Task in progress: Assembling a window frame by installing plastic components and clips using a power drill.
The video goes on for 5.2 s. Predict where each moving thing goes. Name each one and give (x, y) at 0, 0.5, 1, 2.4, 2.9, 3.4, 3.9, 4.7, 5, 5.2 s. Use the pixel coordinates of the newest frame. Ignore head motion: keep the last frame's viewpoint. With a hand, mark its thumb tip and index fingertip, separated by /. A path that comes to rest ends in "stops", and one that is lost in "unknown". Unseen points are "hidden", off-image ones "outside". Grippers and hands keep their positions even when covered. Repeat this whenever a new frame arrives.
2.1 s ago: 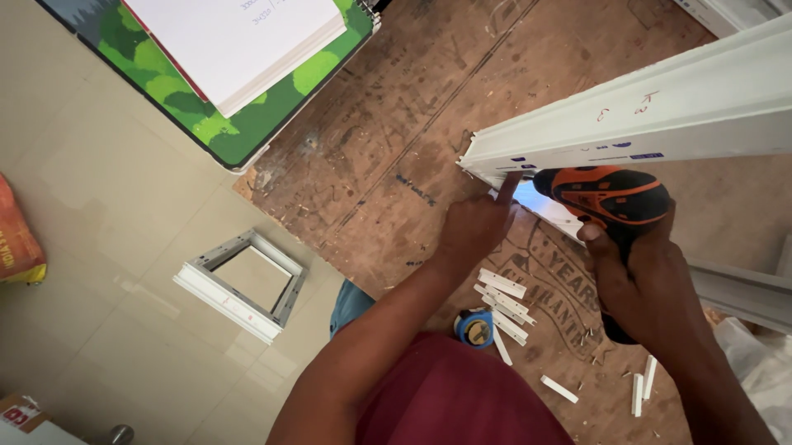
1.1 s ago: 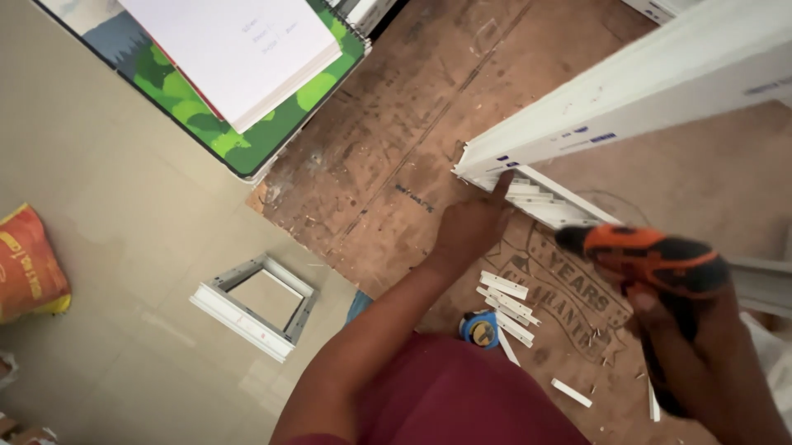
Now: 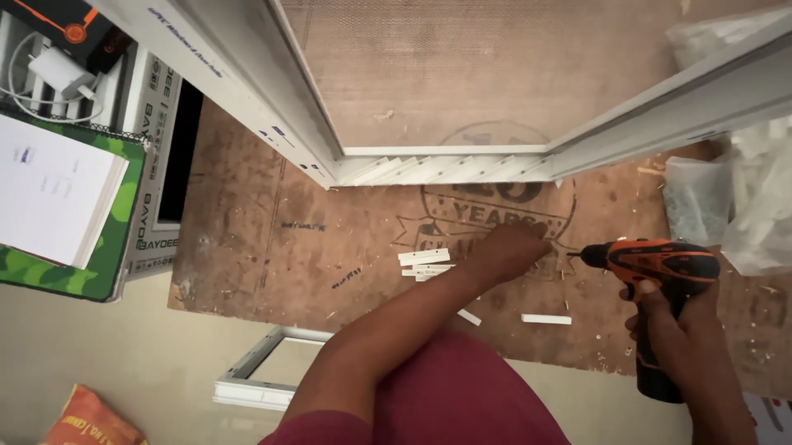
orange and black cordless drill: (658, 269) (629, 267) (500, 268) (353, 198) (329, 174) (326, 171) (315, 174) (321, 167) stops
left hand: (534, 254)/(539, 249) (493, 254)/(510, 235) (399, 262)/(399, 249) (351, 217)/(313, 171) (342, 202)/(331, 167) (340, 204)/(336, 174) (341, 203)/(336, 172) (346, 204)/(337, 174) (346, 209)/(326, 173) (332, 225)/(317, 186)
right hand: (644, 283)/(659, 260) (616, 281)/(632, 257) (501, 302)/(502, 257) (350, 230)/(353, 185) (326, 199)/(342, 165) (324, 199)/(345, 162) (314, 204)/(334, 166) (321, 196)/(346, 155) (326, 201)/(352, 163) (328, 203)/(351, 162)

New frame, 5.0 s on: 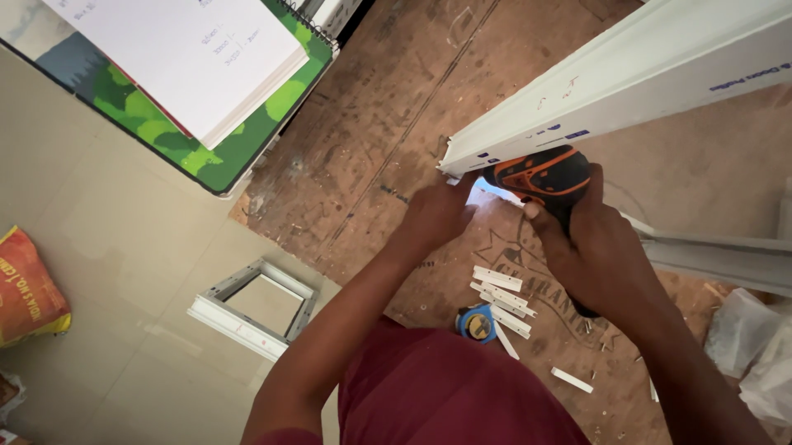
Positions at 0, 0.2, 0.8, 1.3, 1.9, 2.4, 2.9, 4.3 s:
orange and black cordless drill: (547, 180) (543, 182) (543, 181) (572, 201) (755, 433) outside outside hidden
white plastic clip strip: hidden hidden hidden hidden hidden (540, 201) (540, 201) (629, 313)
left hand: (472, 210)/(474, 167) (462, 221)/(469, 177) (452, 209)/(447, 183) (488, 208)/(462, 190) (508, 213)/(521, 174) (491, 202)/(509, 191) (483, 197)/(504, 185) (608, 317)/(610, 298)
right hand: (537, 211)/(577, 187) (536, 214)/(575, 186) (537, 208)/(570, 176) (562, 229)/(587, 194) (691, 428)/(710, 407) outside/(704, 437) outside/(648, 435) unknown

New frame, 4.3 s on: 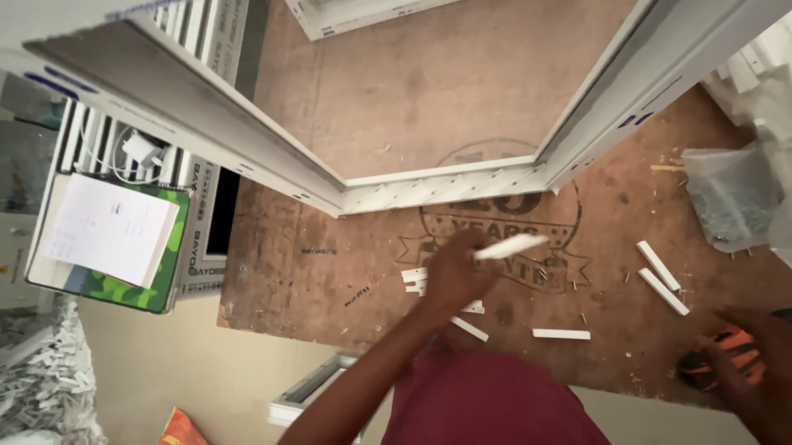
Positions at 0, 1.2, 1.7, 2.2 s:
white plastic clip strip: (510, 246) (591, 208) stops
left hand: (493, 261)/(487, 242) outside/(348, 384) (430, 359)/(343, 290) (408, 295)/(302, 244)

